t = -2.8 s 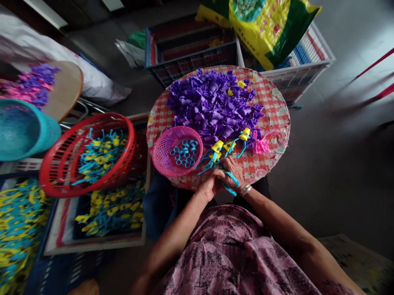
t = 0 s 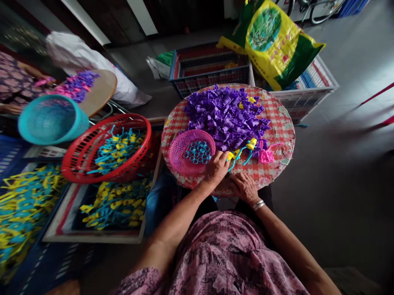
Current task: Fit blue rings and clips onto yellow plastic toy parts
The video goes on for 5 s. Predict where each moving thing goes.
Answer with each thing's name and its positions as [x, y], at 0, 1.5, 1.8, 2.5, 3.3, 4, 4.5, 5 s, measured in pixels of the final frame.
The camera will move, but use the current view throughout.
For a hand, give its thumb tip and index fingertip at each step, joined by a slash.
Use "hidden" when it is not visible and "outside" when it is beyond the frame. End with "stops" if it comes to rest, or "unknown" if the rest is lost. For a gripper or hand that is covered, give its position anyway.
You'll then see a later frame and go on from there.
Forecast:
yellow toy body with blue legs: hidden [188, 189] [189, 192] [204, 193] [213, 194] stops
small blue ring: hidden hidden hidden [211, 186] [217, 187] [214, 189] [218, 191] [215, 191]
left hand: [227, 161]/[230, 154] [187, 193]/[187, 181] [196, 199]/[190, 186] [212, 195]/[208, 186] [222, 198]/[219, 188] [222, 200]/[220, 190] [224, 200]/[220, 191] [222, 201]/[218, 193]

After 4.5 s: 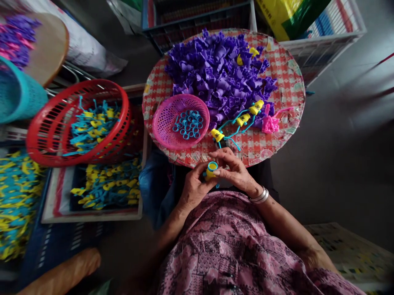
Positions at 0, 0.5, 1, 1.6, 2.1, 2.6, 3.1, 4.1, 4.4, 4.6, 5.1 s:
yellow toy body with blue legs: [211, 171] [208, 171] [209, 175] [206, 176] [209, 174] [210, 172] [209, 173] [217, 186] [221, 191] [219, 186] [209, 183]
small blue ring: [212, 166] [208, 166] [210, 168] [208, 170] [210, 167] [212, 165] [210, 168] [219, 177] [221, 179] [223, 181] [210, 178]
left hand: [221, 176]/[215, 167] [218, 177]/[213, 168] [219, 179]/[215, 167] [211, 181]/[208, 167] [207, 181]/[210, 164] [216, 180]/[215, 164] [219, 180]/[215, 167] [225, 187]/[222, 178] [227, 191]/[226, 186] [227, 190]/[224, 187] [221, 186]/[217, 183]
right hand: [213, 173]/[208, 158] [202, 177]/[206, 162] [207, 175]/[204, 170] [206, 177]/[200, 170] [207, 174]/[204, 167] [209, 171]/[207, 165] [208, 173]/[206, 169] [206, 161]/[202, 173] [210, 166]/[206, 176] [223, 154]/[209, 168] [220, 165]/[209, 173]

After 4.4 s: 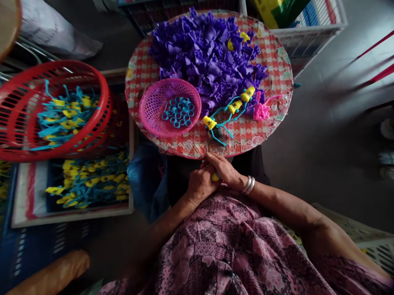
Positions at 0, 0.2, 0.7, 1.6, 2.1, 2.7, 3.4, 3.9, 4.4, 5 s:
yellow toy body with blue legs: [215, 176] [213, 171] [203, 169] [221, 185] [212, 173] [210, 171] [201, 171] [194, 171] [184, 162] [203, 150]
yellow toy body with blue legs: [209, 123] [209, 123] [209, 123] [209, 123] [209, 123] [209, 123] [209, 123] [209, 123] [209, 111] [218, 105]
small blue ring: [215, 165] [216, 167] [204, 164] [211, 167] [215, 169] [210, 167] [202, 167] [195, 167] [182, 157] hidden
left hand: [221, 177]/[220, 172] [221, 175]/[218, 172] [215, 170]/[211, 169] [225, 188]/[222, 180] [223, 173]/[220, 171] [222, 173]/[217, 173] unknown
right hand: [204, 152]/[200, 162] [216, 139]/[202, 154] [213, 151]/[202, 160] [210, 169]/[205, 172] unknown

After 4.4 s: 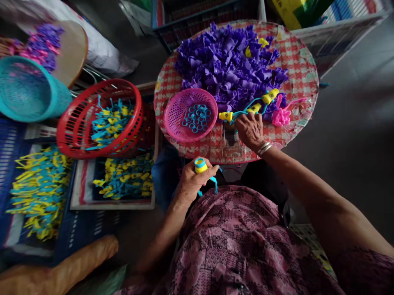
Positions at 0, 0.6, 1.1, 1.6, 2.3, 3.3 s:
yellow toy body with blue legs: [201, 167] [218, 155] [230, 132] [229, 134] [227, 136] [211, 147]
yellow toy body with blue legs: [226, 117] [235, 111] stops
small blue ring: [199, 162] hidden hidden hidden hidden [207, 138]
left hand: [219, 167]/[210, 171] [220, 138]/[224, 147] [227, 127]/[233, 141] unknown
right hand: [238, 124]/[234, 124] [223, 159]/[221, 141] [224, 122]/[226, 132] [226, 122]/[226, 122] [228, 129]/[222, 125] [222, 147]/[220, 162]

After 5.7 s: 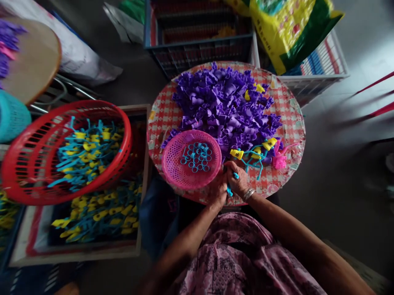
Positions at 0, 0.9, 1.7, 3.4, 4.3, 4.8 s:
yellow toy body with blue legs: [230, 181] [223, 216] [218, 215] hidden hidden hidden
yellow toy body with blue legs: [237, 154] [237, 154] [237, 154] [239, 153] [221, 189] [223, 190]
right hand: [228, 168]/[223, 166] [231, 193]/[229, 182] [232, 195]/[229, 186] [244, 162]/[243, 151] [238, 188]/[236, 183] [207, 155]/[206, 160]

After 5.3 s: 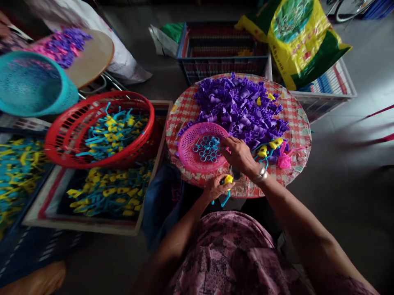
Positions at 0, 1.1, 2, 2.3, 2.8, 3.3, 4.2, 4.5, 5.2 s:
yellow toy body with blue legs: [228, 180] [250, 202] [264, 213] [262, 213] [263, 216] [255, 214] [254, 218] [271, 228] [258, 216]
small blue ring: hidden [247, 189] [245, 200] [242, 201] [244, 200] [250, 204] [237, 198] [245, 206] [259, 194]
left hand: [234, 184]/[231, 180] [243, 200]/[238, 187] [246, 206]/[240, 193] [245, 207]/[240, 198] [245, 206]/[242, 196] [244, 206]/[243, 195] [248, 210]/[241, 197] [249, 212]/[245, 202] [242, 208]/[236, 197]
right hand: [222, 149]/[221, 149] [247, 192]/[246, 188] [244, 203]/[244, 198] [241, 205]/[239, 196] [240, 207]/[238, 195] [247, 209]/[248, 199] [258, 200]/[250, 197] [249, 218]/[240, 205] [261, 198]/[254, 186]

